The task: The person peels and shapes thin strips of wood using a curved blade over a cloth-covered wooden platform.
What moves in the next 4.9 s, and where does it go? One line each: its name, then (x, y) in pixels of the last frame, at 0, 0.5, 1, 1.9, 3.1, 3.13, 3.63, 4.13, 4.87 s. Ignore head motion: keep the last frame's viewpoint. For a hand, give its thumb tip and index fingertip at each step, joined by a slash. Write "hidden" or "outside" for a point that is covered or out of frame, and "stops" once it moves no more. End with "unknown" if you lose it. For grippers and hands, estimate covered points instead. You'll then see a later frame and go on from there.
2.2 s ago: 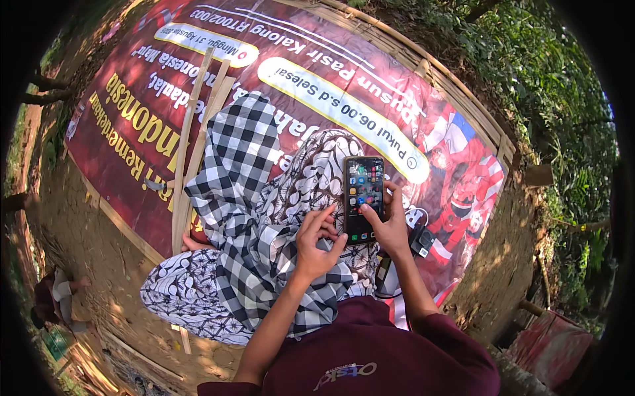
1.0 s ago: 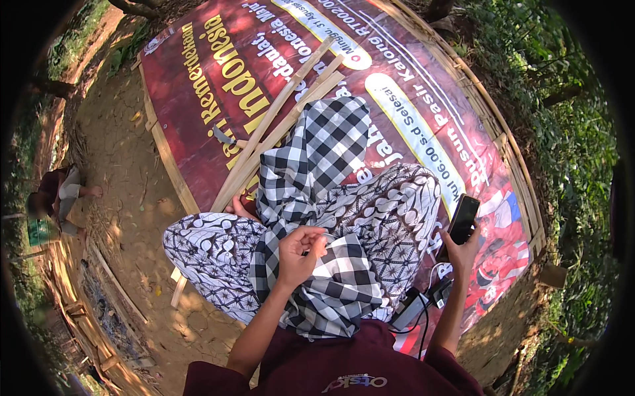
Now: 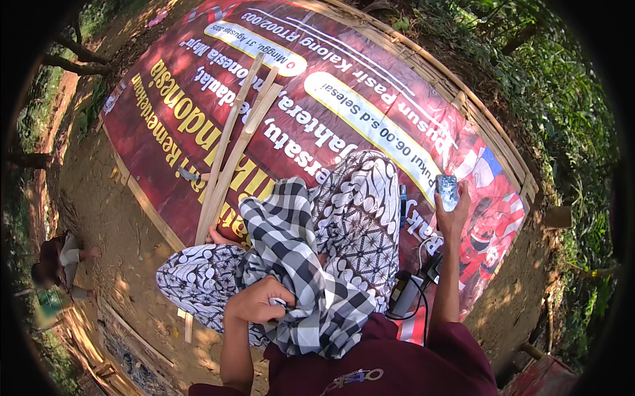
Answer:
black and white checkered cloth: (298, 272) (303, 271) (303, 271) (303, 271) (288, 282) (273, 277) (231, 271) (251, 254) (64, 141)
curved knife with wooden handle: (193, 177) (193, 177) (193, 177) (193, 177) (252, 215) (243, 196) (170, 203) (331, 256) hidden
wide bamboo strip: (218, 193) (218, 193) (220, 196) (141, 167) (182, 249) (178, 248) (144, 289) (177, 241) hidden
long curved bamboo strip: (213, 173) (213, 173) (213, 180) (132, 155) (162, 227) (157, 227) (121, 279) (159, 224) hidden
left hand: (281, 309)/(286, 306) (251, 248)/(236, 231) (218, 208)/(200, 197) (153, 202)/(150, 202) (196, 256)/(191, 259) (193, 258)/(187, 260) (166, 293)/(163, 295) (197, 247)/(187, 245) unknown
right hand: (438, 196)/(465, 182) (397, 206)/(414, 186) (399, 204)/(408, 189) (343, 125)/(348, 103) (260, 245)/(263, 233) (242, 233)/(248, 222) (176, 242)/(197, 214) (350, 270)/(353, 250) unknown

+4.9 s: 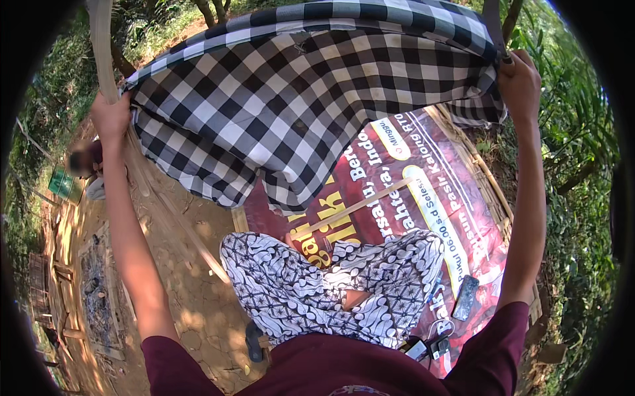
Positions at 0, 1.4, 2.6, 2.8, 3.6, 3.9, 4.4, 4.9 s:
black and white checkered cloth: (298, 99) (308, 207) (345, 257) (345, 257) (345, 257) (345, 257) (344, 239) (325, 244)
curved knife with wooden handle: (501, 49) (438, 172) (436, 251) (433, 259) (424, 264) (424, 265) (423, 267) (425, 280)
wide bamboo strip: (111, 104) (111, 256) (327, 227) (355, 241) (326, 159) (327, 176) (319, 198) (319, 198)
long curved bamboo strip: (107, 94) (105, 257) (326, 216) (359, 234) (302, 172) (315, 173) stops
left hand: (134, 96)/(126, 99) (148, 278)/(137, 274) (329, 266)/(321, 266) (346, 278)/(335, 276) (328, 168)/(326, 152) (329, 184)/(326, 174) (314, 258)/(302, 236) (250, 283)/(235, 260)
right hand: (497, 69)/(497, 61) (417, 173)/(425, 187) (425, 255)/(427, 262) (422, 267)/(427, 274) (405, 270)/(422, 275) (407, 271)/(422, 277) (403, 277)/(420, 275) (412, 302)/(424, 278)

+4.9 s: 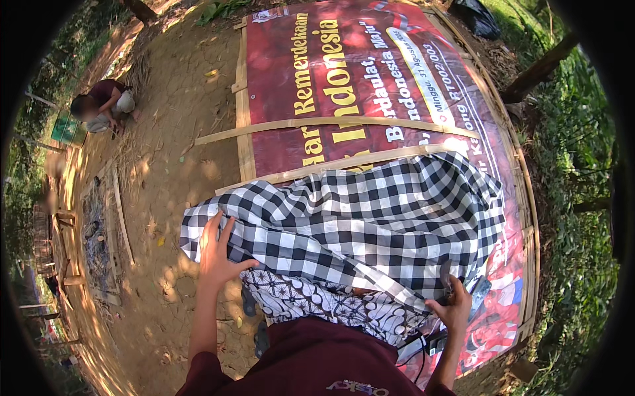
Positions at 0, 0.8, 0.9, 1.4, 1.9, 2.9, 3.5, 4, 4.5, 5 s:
black and white checkered cloth: (352, 228) (353, 258) (352, 248) stops
curved knife with wooden handle: (449, 285) (463, 304) (443, 288) (436, 279) (434, 277) (432, 275) (434, 278) (433, 278) (435, 279) (442, 272)
wide bamboo strip: (337, 163) (337, 163) (337, 163) (368, 160) (428, 128) (428, 128) (428, 128) (428, 128) (412, 114) (313, 148)
thin bamboo strip: hidden (401, 170) (401, 170) (401, 170) (373, 156) (328, 9) (356, 44) (332, 112) (321, 101) (321, 101)
left hand: (251, 252)/(235, 225) (245, 206)/(241, 197) (301, 163)/(298, 160) (341, 184)/(347, 178) (339, 161)/(341, 157) (333, 14)/(341, 4) (324, 37)/(328, 32) (318, 117)/(309, 113) (320, 124)/(317, 121) (312, 158)/(316, 153)
right hand: (426, 301)/(447, 278) (437, 320)/(444, 316) (426, 297)/(434, 299) (423, 279)/(435, 292) (422, 280)/(434, 293) (421, 280)/(431, 288) (422, 279)/(433, 292) (422, 280)/(433, 293) (424, 279)/(433, 292) (431, 277)/(435, 287)

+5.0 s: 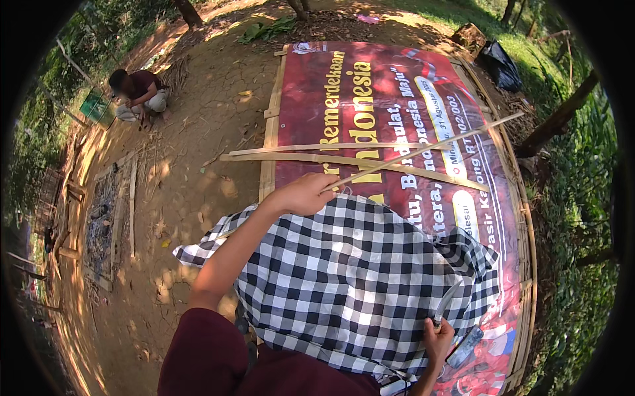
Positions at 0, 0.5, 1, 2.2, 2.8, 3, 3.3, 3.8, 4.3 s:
curved knife with wooden handle: (439, 315) (443, 310) (443, 313) (366, 277) (375, 278) (401, 267) (418, 258) (352, 277) (413, 233)
wide bamboo strip: (352, 178) (235, 130) (311, 203) (390, 259) (451, 289) (449, 292) (444, 296) (449, 283) (440, 277)
left hand: (334, 192)/(338, 188) (249, 129)/(252, 114) (311, 225)/(318, 217) (355, 297)/(363, 288) (354, 300)/(361, 295) (353, 302)/(359, 298) (350, 312)/(360, 304) (339, 300)/(349, 290) (339, 302)/(347, 295)
right hand: (427, 318)/(430, 329) (434, 314)/(434, 325) (434, 315)/(433, 325) (373, 303)/(378, 282) (378, 306)/(383, 285) (393, 293)/(403, 275) (406, 289)/(414, 269) (385, 285)/(389, 265) (400, 260)/(409, 243)

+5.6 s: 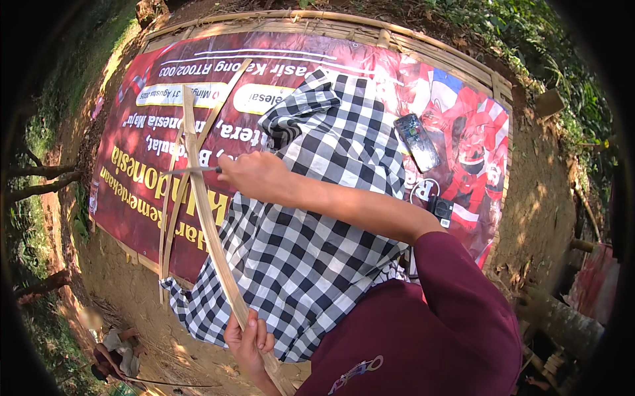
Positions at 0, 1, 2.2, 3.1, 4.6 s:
curved knife with wooden handle: (208, 169) (241, 158) (268, 284) stops
wide bamboo strip: (210, 233) (197, 241) (243, 232) (241, 232) (247, 234)
left hand: (252, 318)/(247, 301) (234, 310)/(236, 301) (265, 280)/(270, 276) (263, 281)/(267, 279) (268, 280)/(270, 278)
right hand: (219, 190)/(231, 178) (240, 172)/(248, 161) (431, 159)/(439, 154) (406, 161)/(428, 137) (413, 170)/(427, 142)

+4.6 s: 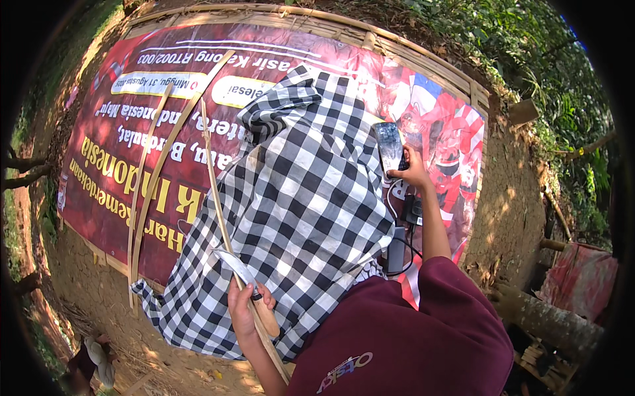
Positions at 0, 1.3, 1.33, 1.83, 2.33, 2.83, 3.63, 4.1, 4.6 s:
black smartphone: (390, 149) (390, 149) (390, 149) (391, 148) (390, 147) (389, 142) (392, 137) stops
right hand: (389, 170)/(403, 144) (386, 159)/(403, 145) (386, 159)/(403, 145) (394, 153)/(400, 146) (386, 154)/(397, 134) (381, 153)/(407, 136) (387, 151)/(405, 131) stops

